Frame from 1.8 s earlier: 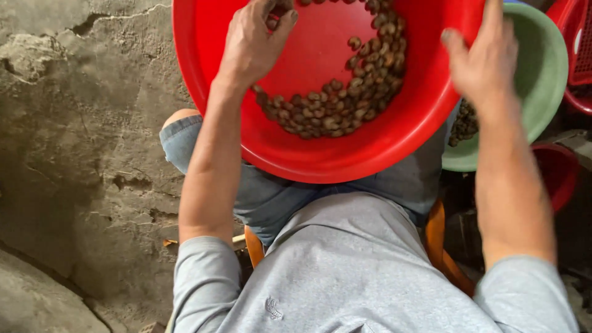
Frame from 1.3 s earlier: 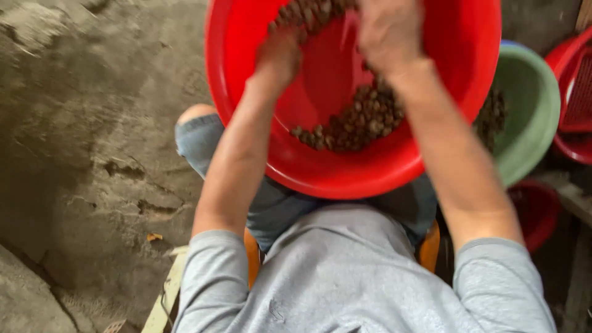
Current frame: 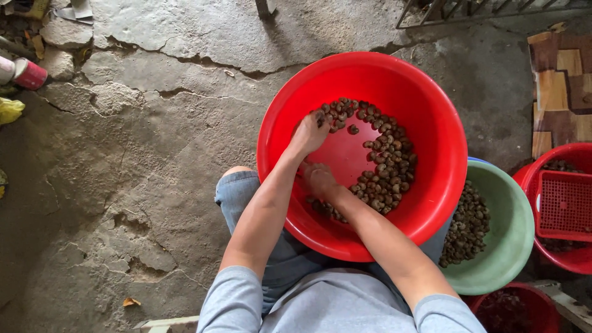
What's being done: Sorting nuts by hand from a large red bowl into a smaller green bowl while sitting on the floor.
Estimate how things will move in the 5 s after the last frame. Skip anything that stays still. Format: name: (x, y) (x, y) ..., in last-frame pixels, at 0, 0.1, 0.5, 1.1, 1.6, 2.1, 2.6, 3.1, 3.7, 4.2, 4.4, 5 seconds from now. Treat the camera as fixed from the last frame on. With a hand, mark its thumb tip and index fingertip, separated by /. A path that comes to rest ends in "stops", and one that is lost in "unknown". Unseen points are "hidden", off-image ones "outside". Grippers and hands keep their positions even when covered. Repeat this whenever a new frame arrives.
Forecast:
handful of cashew nuts: hidden hidden (315, 167) (348, 144) (342, 148) (336, 152) (366, 155) hidden hidden (362, 149) (373, 138) (355, 154)
left hand: (327, 123)/(325, 126) (327, 123)/(324, 127) (297, 146)/(296, 149) (316, 144)/(308, 140) (319, 123)/(319, 127) (300, 140)/(295, 138) (306, 147)/(304, 147) (311, 141)/(314, 142) (320, 135)/(316, 129) (328, 103)/(331, 117) (330, 107)/(330, 119) (330, 134)/(324, 126)
right hand: (300, 177)/(303, 168) (298, 179)/(304, 170) (310, 173)/(319, 161) (345, 135)/(343, 137) (324, 160)/(318, 142) (329, 139)/(335, 147) (374, 135)/(368, 145) (336, 139)/(341, 137) (337, 145)/(342, 127) (359, 131)/(354, 137) (384, 119)/(372, 126) (347, 159)/(352, 155)

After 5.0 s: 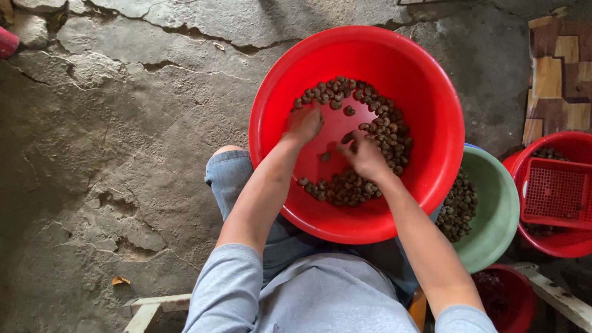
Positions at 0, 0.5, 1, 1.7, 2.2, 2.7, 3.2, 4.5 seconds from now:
handful of cashew nuts: (349, 142) (324, 158) (341, 143) (386, 142) (469, 201) hidden hidden hidden
left hand: (322, 120)/(316, 112) (326, 80)/(330, 89) (327, 96)/(326, 102) (325, 102)/(328, 104) (332, 129)/(330, 124) (299, 113)/(305, 97) (312, 101)/(314, 93) (321, 88)/(327, 99)
right hand: (340, 146)/(345, 143) (322, 163)/(323, 152) (339, 124)/(335, 133) (397, 121)/(390, 129) (486, 188)/(478, 188) (461, 189)/(473, 188) (384, 119)/(382, 110) (331, 114)/(339, 96)

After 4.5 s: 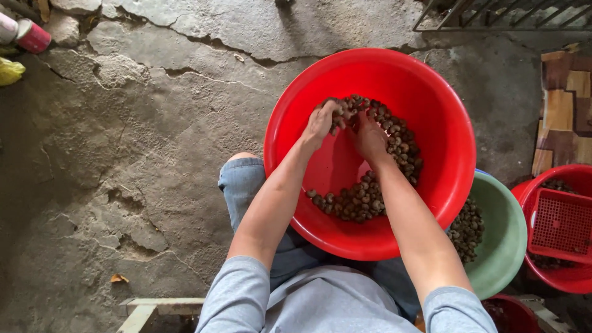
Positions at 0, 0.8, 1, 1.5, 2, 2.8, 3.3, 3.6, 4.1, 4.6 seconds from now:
handful of cashew nuts: hidden (375, 132) (374, 132) hidden hidden (365, 143) (372, 147) (412, 169) (487, 239) hidden
left hand: (339, 102)/(344, 114) (329, 118)/(323, 111) (332, 97)/(333, 104) (341, 103)/(340, 111) (320, 110)/(320, 130) (349, 112)/(350, 113) (385, 131)/(386, 123) (293, 90)/(339, 94) (368, 125)/(366, 116) (346, 130)/(344, 122)
right hand: (346, 128)/(355, 111) (373, 122)/(378, 120) (378, 122)/(380, 120) (359, 125)/(363, 107) (336, 130)/(346, 115) (361, 133)/(357, 136) (383, 120)/(373, 138) (421, 143)/(420, 156) (506, 230)/(502, 228) (482, 230)/(479, 226)

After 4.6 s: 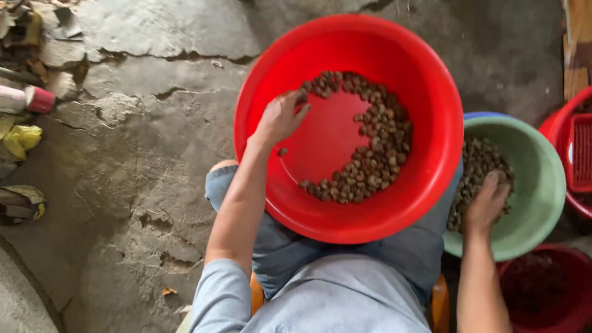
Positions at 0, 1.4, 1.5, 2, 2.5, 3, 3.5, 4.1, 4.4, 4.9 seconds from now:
handful of cashew nuts: hidden hidden hidden hidden hidden hidden (331, 120) (359, 124) hidden hidden
left hand: (306, 108)/(303, 100) (294, 117)/(296, 110) (299, 117)/(298, 110) (306, 104)/(312, 105) (309, 117)/(316, 119) (320, 124)/(323, 123) (329, 114)/(332, 115) (306, 126)/(299, 127) (289, 117)/(292, 125) (315, 120)/(312, 127)
right hand: (489, 179)/(488, 174) (354, 149)/(349, 136) (352, 155)/(353, 143) (356, 177)/(357, 166) (368, 175)/(362, 160) (362, 180)/(357, 161) (322, 128)/(327, 106) (363, 135)/(365, 111) (362, 123)/(368, 113) (361, 102)/(368, 102)

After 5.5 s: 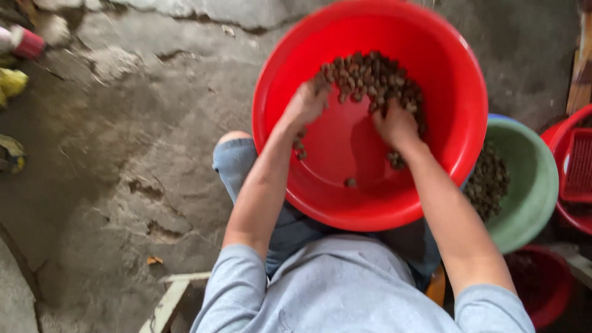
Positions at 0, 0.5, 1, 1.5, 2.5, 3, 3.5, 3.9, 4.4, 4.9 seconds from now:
handful of cashew nuts: hidden (405, 119) (353, 166) (351, 169) (345, 178) (325, 152) (300, 150) (356, 131) (350, 134) (320, 147)
small bunch of cashew nuts: hidden hidden hidden (322, 111) (327, 112) (329, 113) (323, 96) (323, 100) (322, 104) (322, 109)
left hand: (325, 92)/(330, 101) (310, 109)/(307, 107) (306, 109)/(300, 116) (331, 98)/(331, 108) (301, 127)/(301, 128) (341, 95)/(341, 100) (330, 76)/(332, 86) (310, 126)/(305, 127) (303, 133)/(303, 133) (337, 103)/(326, 113)
right hand: (378, 113)/(388, 111) (416, 86)/(409, 107) (351, 171)/(358, 168) (350, 174)/(357, 168) (330, 166)/(328, 173) (320, 161)/(323, 154) (302, 158)/(302, 141) (350, 113)/(347, 123) (335, 124)/(342, 131) (321, 153)/(316, 143)

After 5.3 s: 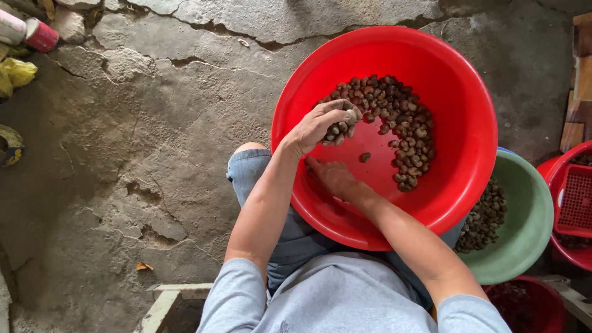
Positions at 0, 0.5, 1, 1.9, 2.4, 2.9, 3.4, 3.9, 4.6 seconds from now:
handful of cashew nuts: (332, 163) (337, 160) (349, 143) (511, 203) hidden hidden hidden hidden hidden
left hand: (347, 113)/(353, 118) (347, 106)/(351, 109) (362, 128)/(367, 126) (343, 118)/(341, 118) (338, 119)/(340, 116) (305, 140)/(304, 124) (336, 110)/(338, 119) (319, 138)/(319, 139) (329, 140)/(325, 137)
right hand: (319, 176)/(310, 158) (332, 143)/(328, 152) (355, 119)/(347, 133) (527, 199)/(522, 189) (482, 232)/(491, 234) (466, 160)/(460, 168) (357, 158)/(366, 148) (345, 197)/(353, 195) (335, 201)/(346, 200)

